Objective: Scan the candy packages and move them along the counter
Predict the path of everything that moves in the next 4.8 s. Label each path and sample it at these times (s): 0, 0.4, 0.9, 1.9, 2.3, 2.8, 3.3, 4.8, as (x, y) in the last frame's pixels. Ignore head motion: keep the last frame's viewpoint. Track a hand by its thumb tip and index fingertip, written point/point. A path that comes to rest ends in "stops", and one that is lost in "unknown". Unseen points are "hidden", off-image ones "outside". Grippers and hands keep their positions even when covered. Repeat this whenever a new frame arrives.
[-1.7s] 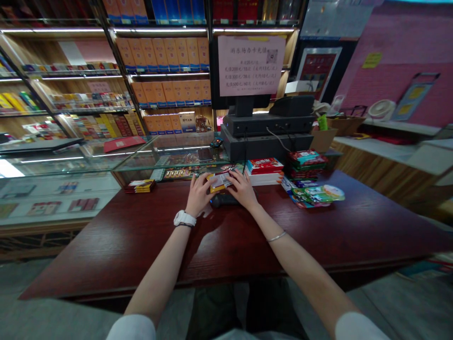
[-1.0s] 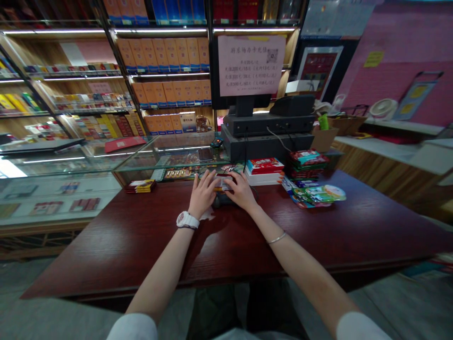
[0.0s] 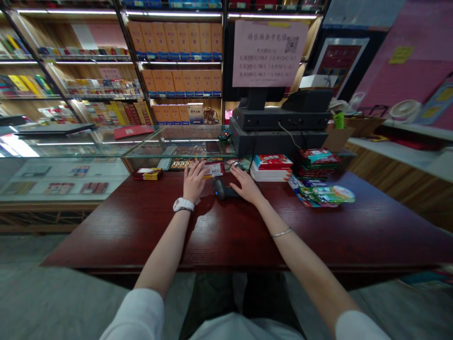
small yellow and maroon candy box: (212, 170) (206, 171) (205, 171) (204, 171) (204, 171) (203, 170) (205, 169) (226, 173)
black handheld barcode scanner: (228, 192) (227, 191) (226, 191) (229, 173) (229, 173) (230, 177) (231, 187) (231, 189)
left hand: (205, 177)/(210, 169) (201, 178)/(205, 170) (201, 178)/(205, 170) (200, 179)/(202, 170) (199, 179)/(202, 171) (201, 177)/(202, 169) (200, 177)/(203, 169) (218, 179)/(218, 164)
right hand: (231, 184)/(228, 168) (229, 200)/(222, 183) (229, 198)/(222, 184) (233, 181)/(229, 166) (232, 183)/(227, 168) (232, 187)/(223, 174) (232, 193)/(221, 181) (234, 181)/(224, 169)

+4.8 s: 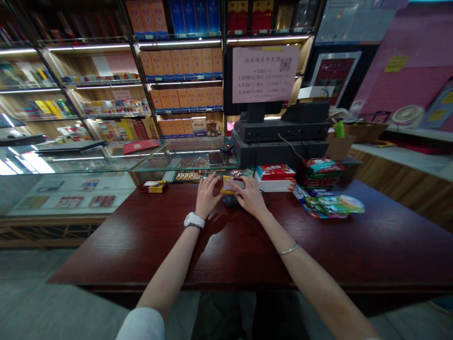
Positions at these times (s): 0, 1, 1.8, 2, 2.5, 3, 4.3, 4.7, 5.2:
small yellow and maroon candy box: (229, 185) (233, 190) (229, 186) (229, 186) (217, 189) (177, 186) (151, 185) stops
left hand: (222, 191)/(221, 177) (224, 195)/(225, 178) (220, 193)/(220, 178) (220, 194)/(222, 178) (210, 198)/(208, 180) (170, 198)/(169, 186) (145, 192)/(147, 183) (136, 194)/(142, 187) (140, 196)/(143, 188)
right hand: (237, 193)/(227, 181) (230, 198)/(232, 194) (239, 193)/(236, 185) (238, 194)/(234, 184) (227, 197)/(225, 184) (186, 195)/(183, 183) (158, 196)/(155, 188) (161, 194)/(159, 186) (157, 201)/(157, 189)

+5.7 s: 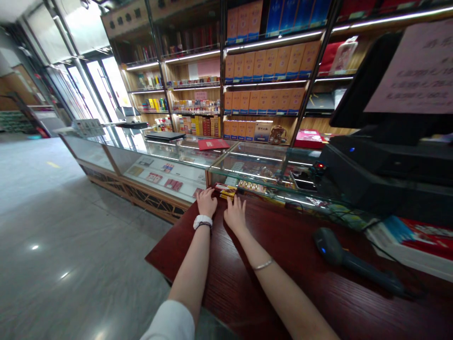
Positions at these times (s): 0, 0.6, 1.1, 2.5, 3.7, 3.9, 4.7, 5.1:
left hand: (213, 198)/(216, 189) (211, 197)/(216, 188) (215, 203)/(215, 192) (220, 201)/(223, 196) (223, 204)/(223, 192) (224, 209)/(225, 197) (315, 234)/(320, 217) (384, 253)/(390, 234)
right hand: (228, 210)/(228, 197) (225, 206)/(232, 193) (228, 216)/(234, 201) (230, 205)/(231, 199) (229, 213)/(230, 196) (234, 216)/(234, 198) (337, 242)/(333, 216) (418, 263)/(418, 236)

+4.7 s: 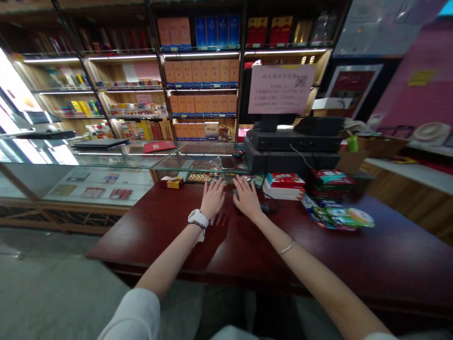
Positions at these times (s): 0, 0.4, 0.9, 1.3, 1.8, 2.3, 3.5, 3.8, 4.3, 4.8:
red and white candy box with blue ends: (285, 179) (285, 179) (285, 179) (285, 180) (285, 180) (287, 177) (238, 182) (244, 183) stops
left hand: (224, 193)/(227, 182) (256, 192)/(259, 182) (272, 193)/(273, 180) (277, 192)/(277, 178) (277, 194)/(277, 179) (278, 189)/(278, 176) (225, 188)/(225, 186) (233, 191)/(230, 185) (238, 196)/(231, 184) (236, 194)/(231, 184)
right hand: (236, 194)/(232, 179) (271, 193)/(270, 179) (293, 191)/(296, 178) (294, 191)/(298, 179) (295, 192)/(297, 179) (298, 189)/(298, 180) (254, 191)/(251, 189) (258, 190)/(254, 188) (259, 191)/(254, 186) (255, 192)/(252, 185)

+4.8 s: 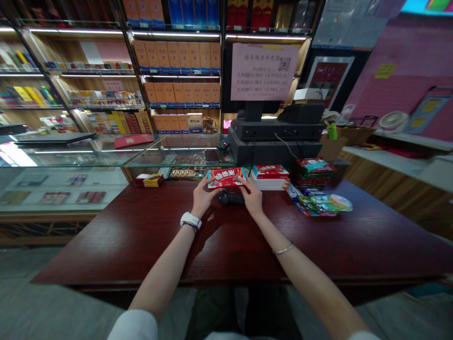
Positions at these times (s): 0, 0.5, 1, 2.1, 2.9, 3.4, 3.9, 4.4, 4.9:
red and white candy box with blue ends: (226, 178) (225, 180) (225, 180) (233, 185) (234, 183) (233, 190) (226, 192) (226, 186) (226, 186)
left hand: (221, 189)/(215, 179) (217, 190)/(211, 172) (217, 191)/(214, 176) (226, 196)/(230, 187) (232, 198)/(229, 181) (223, 196)/(222, 175) (220, 193)/(221, 176) (220, 193)/(218, 175) (221, 197)/(223, 182)
right hand: (241, 186)/(237, 178) (241, 189)/(236, 181) (241, 189)/(235, 180) (238, 194)/(238, 175) (234, 191)/(230, 177) (229, 197)/(227, 190) (224, 203)/(226, 193) (231, 195)/(230, 181) (233, 195)/(232, 179)

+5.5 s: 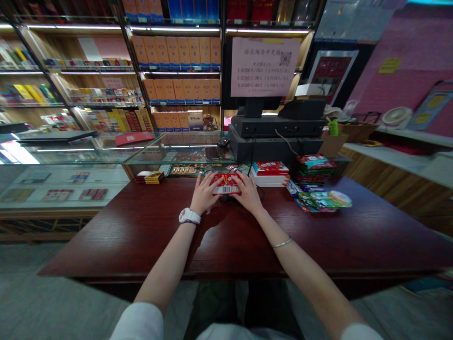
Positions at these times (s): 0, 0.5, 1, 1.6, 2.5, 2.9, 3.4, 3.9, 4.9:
black handheld barcode scanner: (229, 196) (229, 196) (231, 197) (227, 193) (229, 179) (229, 179) (228, 180) (230, 186) (232, 191)
red and white candy box with blue ends: (226, 182) (216, 177) (207, 176) stops
left hand: (221, 193)/(224, 178) (212, 188)/(212, 174) (205, 186)/(202, 173) stops
right hand: (233, 192)/(231, 176) (232, 192)/(231, 177) (230, 203)/(227, 188) (232, 199)/(225, 184) (236, 187)/(232, 172) (236, 187)/(232, 172) (235, 188)/(233, 171) (232, 194)/(229, 174) (230, 198)/(224, 183)

